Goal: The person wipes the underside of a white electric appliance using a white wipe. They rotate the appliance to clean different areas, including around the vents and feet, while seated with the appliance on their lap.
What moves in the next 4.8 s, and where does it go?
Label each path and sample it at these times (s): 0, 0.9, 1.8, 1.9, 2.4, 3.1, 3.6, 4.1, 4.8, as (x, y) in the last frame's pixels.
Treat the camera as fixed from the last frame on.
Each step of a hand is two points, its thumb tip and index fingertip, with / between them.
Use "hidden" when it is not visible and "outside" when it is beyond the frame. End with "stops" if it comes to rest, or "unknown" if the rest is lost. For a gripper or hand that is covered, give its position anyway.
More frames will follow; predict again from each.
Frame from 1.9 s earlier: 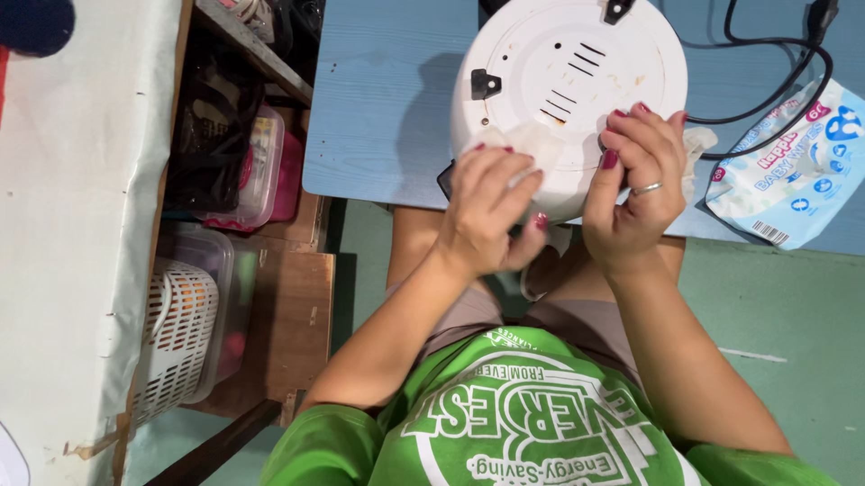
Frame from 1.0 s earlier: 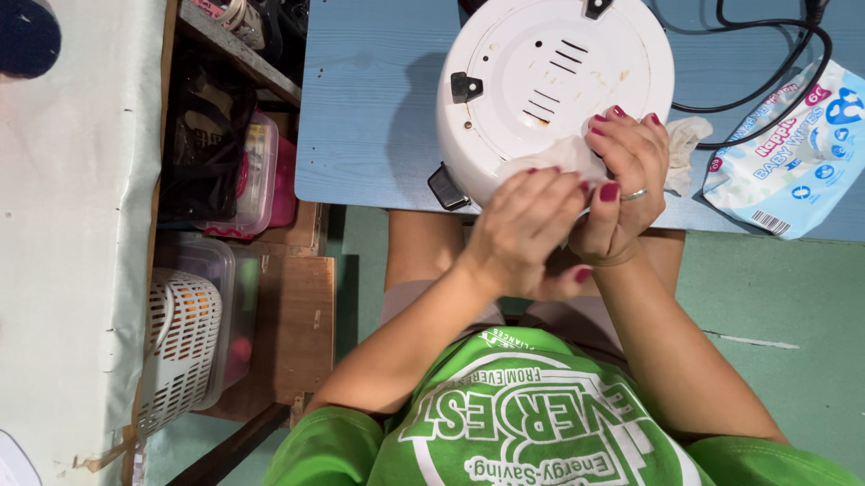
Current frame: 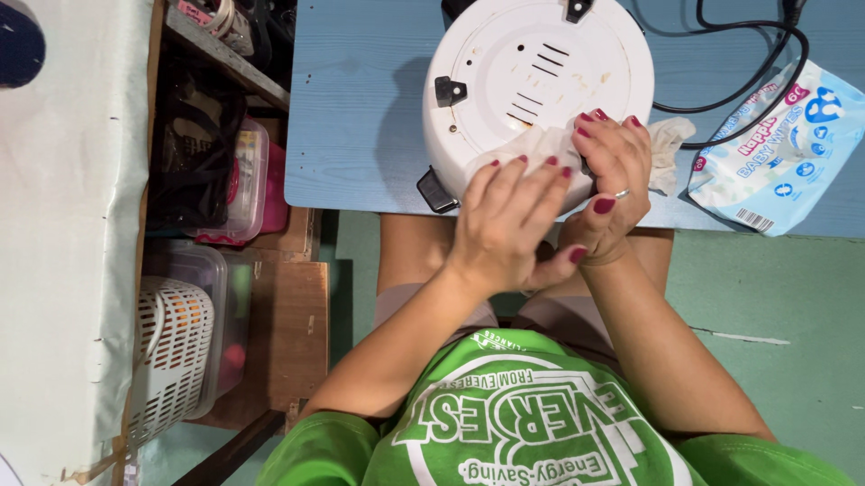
white wet wipe: (532, 151) (501, 110) (497, 114) (497, 118) (522, 121) (498, 138) (521, 133) (504, 129) (509, 130)
left hand: (582, 245)/(559, 176) (564, 209)/(522, 123) (567, 202)/(517, 129) (571, 202)/(525, 130) (497, 143)/(522, 98) (521, 153)/(510, 147) (521, 135)/(515, 126) (534, 139)/(522, 139) (533, 148)/(530, 139)
right hand: (601, 195)/(578, 138) (588, 191)/(570, 144) (584, 189)/(571, 143) (584, 189)/(571, 143) (584, 186)/(569, 142) (579, 184)/(568, 145) stops

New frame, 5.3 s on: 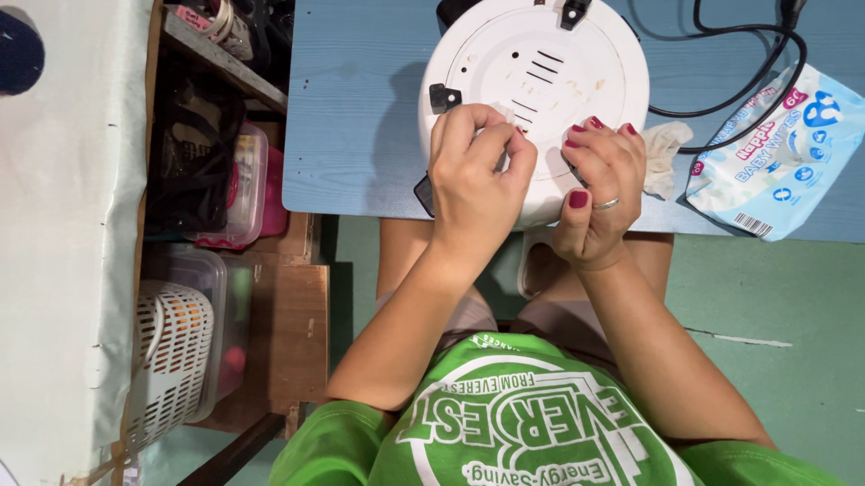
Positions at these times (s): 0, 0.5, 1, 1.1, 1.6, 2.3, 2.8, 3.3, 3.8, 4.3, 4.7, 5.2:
white round electric cooker: (534, 105) (534, 106) (526, 101) (522, 101) (505, 103) (506, 92) (493, 94) (524, 86) (499, 93) (499, 93) (510, 102) (509, 96)
white wet wipe: (500, 119) (498, 119) (544, 139) (543, 130) (626, 47) (458, 62) outside (397, 121) (488, 140) (482, 144) (447, 142) (424, 14)
left hand: (514, 136)/(513, 134) (512, 135)/(508, 134) (550, 156)/(548, 147) (533, 142)/(533, 134) (449, 127)/(417, 72) (493, 138)/(394, 63) (510, 159)/(376, 84) (523, 190)/(375, 129) (348, 181)/(330, 96) (485, 203)/(485, 164) (479, 218)/(449, 164) (405, 90)/(423, 39)
right hand: (575, 190)/(568, 150) (571, 191)/(565, 151) (582, 181)/(585, 134) (549, 190)/(561, 143) (658, 55)/(632, 38) (530, 81)/(485, 62) outside (414, 106)/(381, 103) (497, 206)/(450, 193) (522, 133)/(493, 102) (486, 115)/(495, 67) (476, 123)/(486, 72)

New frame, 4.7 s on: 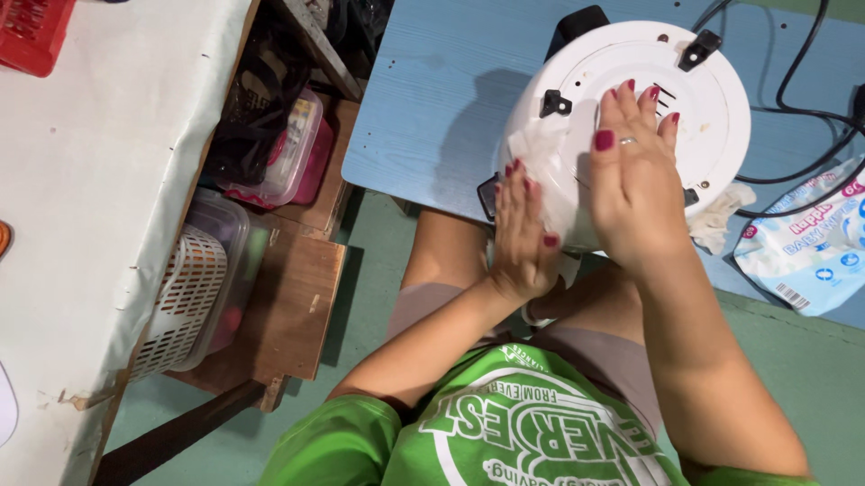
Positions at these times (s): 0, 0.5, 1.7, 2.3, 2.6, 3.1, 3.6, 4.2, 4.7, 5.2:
white round electric cooker: (626, 132) (634, 126) (652, 123) (633, 134) (640, 132) (638, 133) (627, 130) (622, 133) (599, 132) (613, 129)
white wet wipe: (538, 155) (548, 35) hidden (712, 220) (716, 187) (697, 162) (716, 147) (675, 33) (568, 33) (493, 90)
left hand: (551, 233)/(534, 177) (511, 99)/(534, 57) (576, 138)/(611, 110) (636, 164)/(651, 99) (642, 169)/(653, 104) (640, 172)/(652, 109) (642, 167)/(647, 106) (639, 176)/(646, 112) (644, 169)/(647, 106) (640, 181)/(633, 129)
right hand: (596, 139)/(608, 98) (592, 143)/(601, 100) (571, 204)/(573, 170) (686, 242)/(706, 228) (697, 211)/(716, 188) (725, 183)/(711, 166) (740, 165)/(718, 156) (700, 40)/(685, 29) (577, 31)/(567, 22) (528, 89)/(497, 84)

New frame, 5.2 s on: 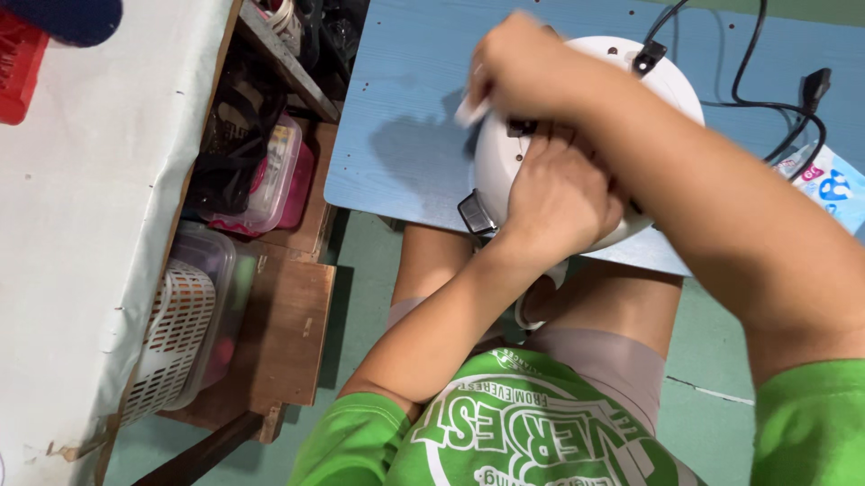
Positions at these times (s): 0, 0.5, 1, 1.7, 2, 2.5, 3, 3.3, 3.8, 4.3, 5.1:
white wet wipe: (470, 111) (557, 141) (666, 179) (650, 126) (664, 95) (641, 71) (509, 110) (529, 132) (586, 144) (539, 135) (649, 237)
left hand: (618, 189)/(607, 140) (621, 181)/(616, 121) (615, 195)/(615, 134) (608, 182)/(609, 127) (530, 173)/(513, 121) (555, 193)/(476, 111) (538, 183)/(472, 112) (504, 189)/(465, 109) (495, 193)/(471, 112) (487, 196)/(486, 110) (564, 217)/(553, 181)
right hand: (504, 108)/(474, 105) (676, 70)/(664, 59) (686, 207)/(665, 197) (668, 151)/(648, 143) (700, 115)/(676, 102) (628, 111)/(625, 108) (545, 139)/(508, 114) (532, 186)/(514, 157) (609, 183)/(583, 150) (503, 198)/(505, 158) (681, 241)/(668, 198)

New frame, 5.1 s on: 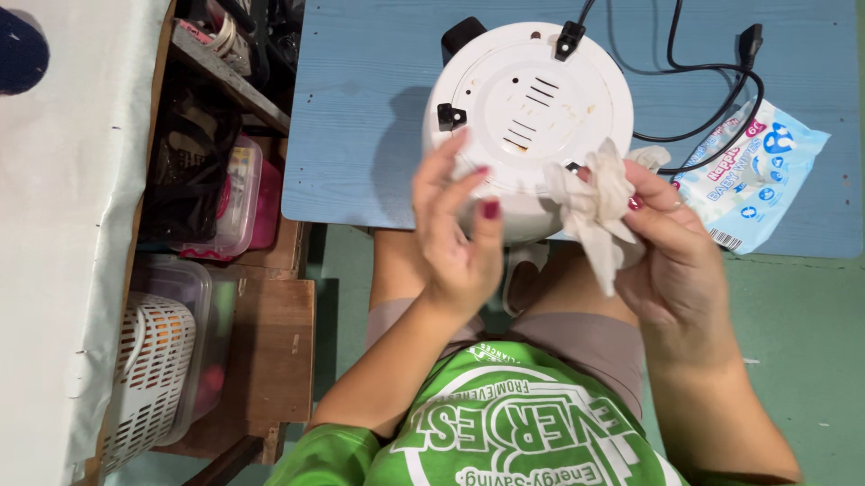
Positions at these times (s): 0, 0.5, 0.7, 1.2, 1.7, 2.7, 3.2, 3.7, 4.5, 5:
white round electric cooker: (528, 128) (528, 128) (528, 128) (534, 126) (544, 122) (545, 122) (548, 122) (546, 125) stops
white wet wipe: (596, 209) (533, 251) (434, 168) (542, 180) (512, 188) (553, 169) (515, 196) (484, 174) (532, 187) (525, 158)
left hand: (498, 202)/(483, 167) (521, 230)/(547, 197) (430, 196)/(424, 171) (542, 208)/(554, 192) (516, 217)/(528, 204) (561, 221)/(570, 184) (513, 231)/(527, 219) (496, 218)/(509, 192) (551, 239)/(564, 200) (502, 177)/(529, 151)
right hand: (626, 209)/(609, 168) (543, 236)/(520, 202) (558, 239)/(535, 222) (598, 177)/(583, 162) (601, 178)/(589, 167) (598, 177)/(586, 168) (600, 175)/(588, 168) (598, 176)/(587, 169) stops

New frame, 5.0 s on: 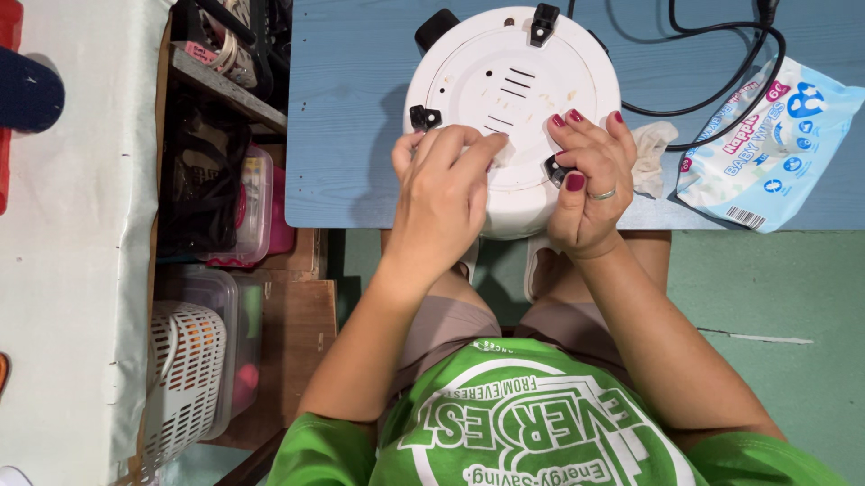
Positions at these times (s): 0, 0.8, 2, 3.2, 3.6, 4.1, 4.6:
white wet wipe: (497, 154) (497, 143) (491, 166) (482, 167) (491, 155) (490, 149) (485, 158)
left hand: (477, 175)/(499, 147) (503, 157)/(502, 138) (498, 155)/(487, 117) (489, 168)/(494, 148) (479, 183)/(495, 142) (492, 157)/(493, 141) (495, 153)/(494, 137)

